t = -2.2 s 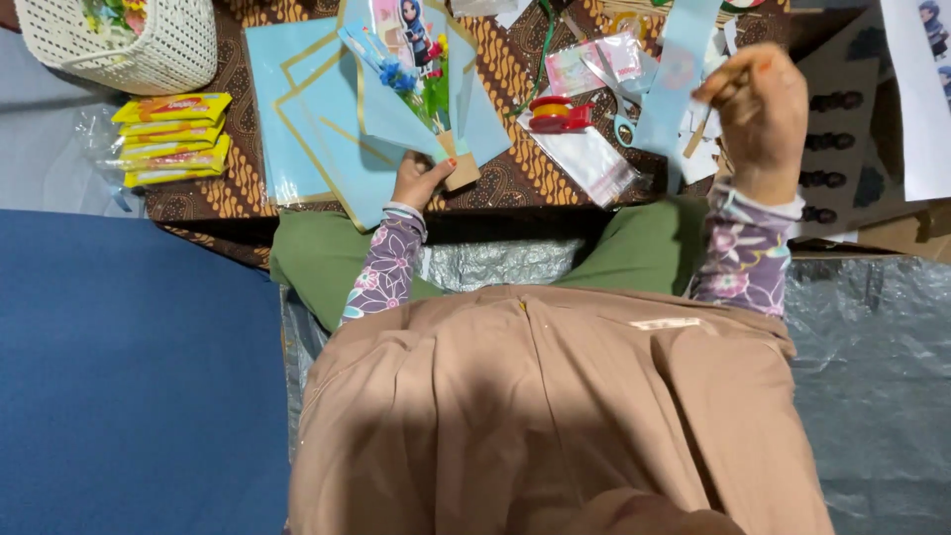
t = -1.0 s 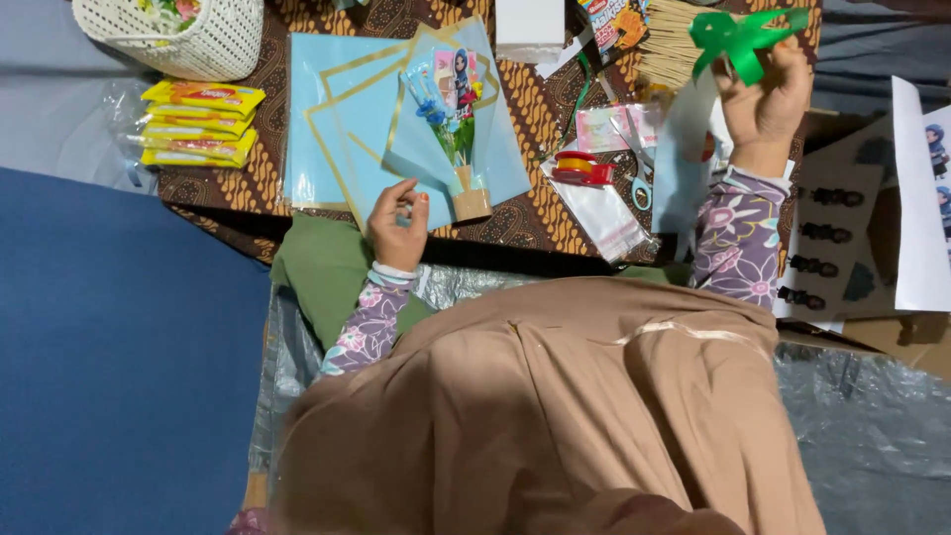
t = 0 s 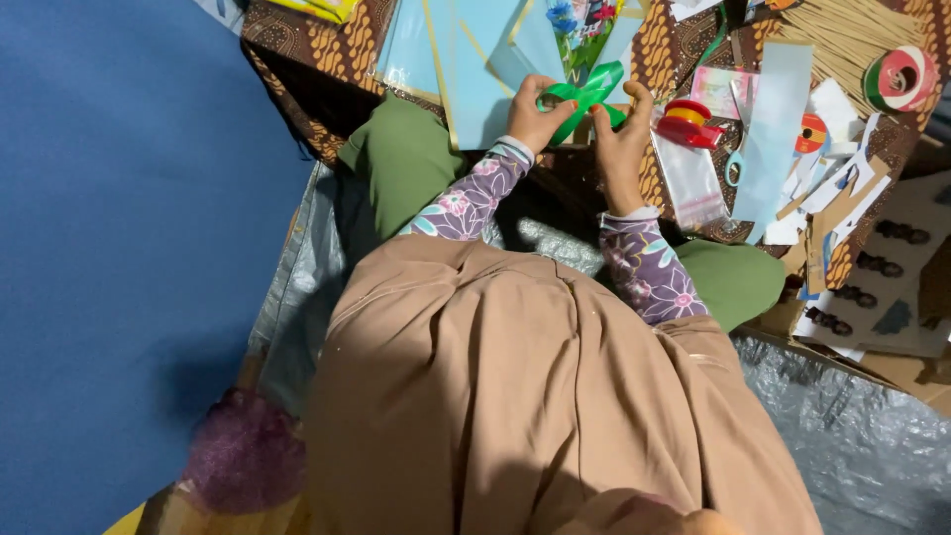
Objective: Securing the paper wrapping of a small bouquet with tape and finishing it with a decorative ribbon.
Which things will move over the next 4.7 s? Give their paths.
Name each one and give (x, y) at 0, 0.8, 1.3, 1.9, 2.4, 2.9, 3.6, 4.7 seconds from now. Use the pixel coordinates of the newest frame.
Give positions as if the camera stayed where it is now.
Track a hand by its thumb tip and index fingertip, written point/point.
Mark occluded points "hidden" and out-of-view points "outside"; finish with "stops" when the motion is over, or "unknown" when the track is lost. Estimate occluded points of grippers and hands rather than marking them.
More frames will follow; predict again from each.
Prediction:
left hand: (569, 107)/(554, 89) (576, 159)/(582, 103) (573, 161)/(576, 109) (568, 158)/(573, 114) (576, 150)/(578, 103) (578, 152)/(578, 101) (588, 150)/(580, 99) (576, 103)/(555, 106)
right hand: (599, 112)/(627, 83) (589, 108)/(595, 113) (591, 114)/(591, 105) (589, 116)/(583, 98) (592, 115)/(594, 94) (604, 104)/(625, 92) (624, 85)/(645, 56) (561, 137)/(584, 94)

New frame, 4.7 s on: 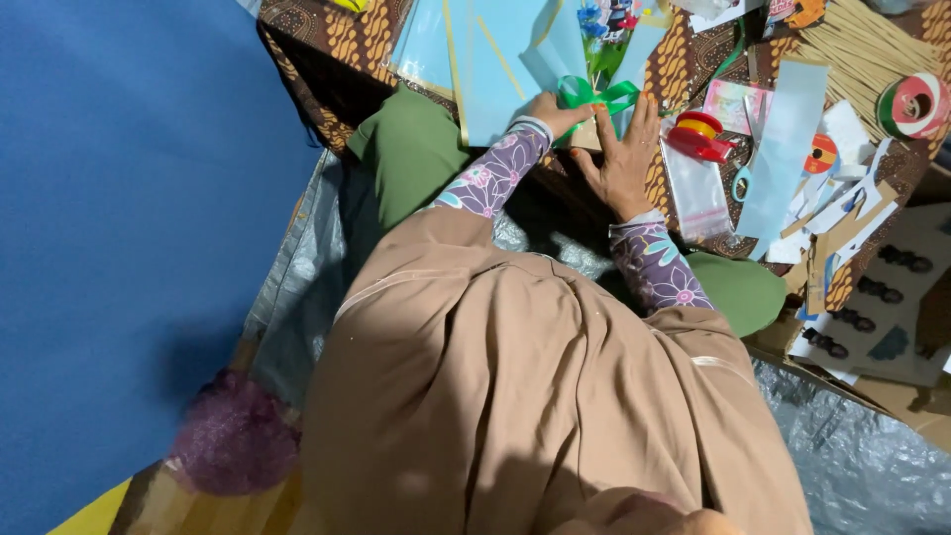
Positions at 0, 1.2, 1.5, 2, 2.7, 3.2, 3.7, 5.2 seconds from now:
small bouquet wrapped in blue paper: (602, 53) (674, 33) (685, 35) (684, 19) (631, 46) (639, 49) (625, 55) (621, 55)
green ribbon bow: (597, 98) (629, 96) (630, 100) (635, 90) (605, 105) (601, 109) (616, 107) (738, 121)
left hand: (590, 112)/(567, 114) (619, 107)/(608, 49) (620, 116)/(615, 56) (624, 115)/(617, 63) (593, 125)/(584, 105) (579, 145)/(568, 109) (581, 150)/(563, 110) (587, 153)/(580, 115)
right hand: (573, 145)/(598, 104) (619, 117)/(678, 78) (634, 114)/(670, 74) (643, 109)/(689, 48) (611, 122)/(635, 88) (608, 121)/(641, 92) (639, 121)/(641, 124) (704, 125)/(738, 98)

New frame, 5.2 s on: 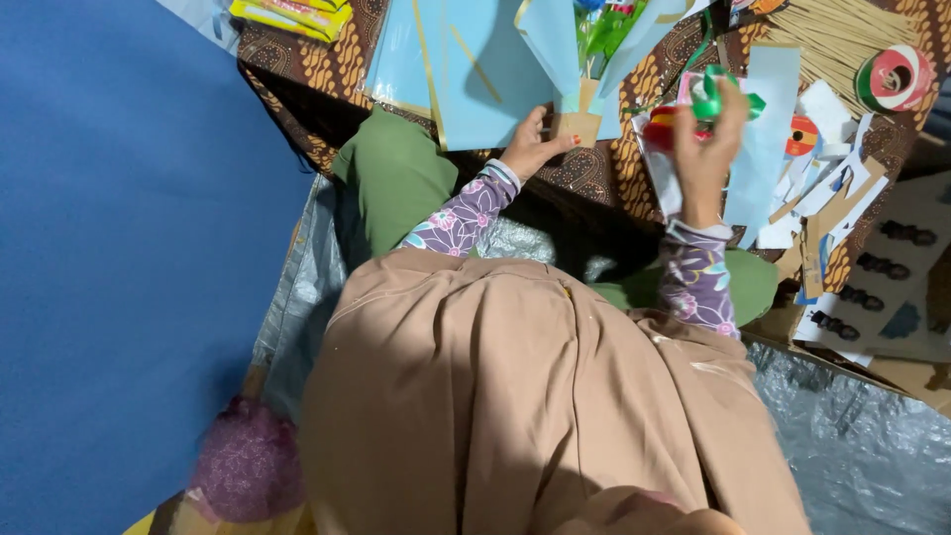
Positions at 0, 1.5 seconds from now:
small bouquet wrapped in blue paper: (597, 45) (616, 51)
right hand: (684, 105)/(715, 75) (598, 119)/(594, 120)

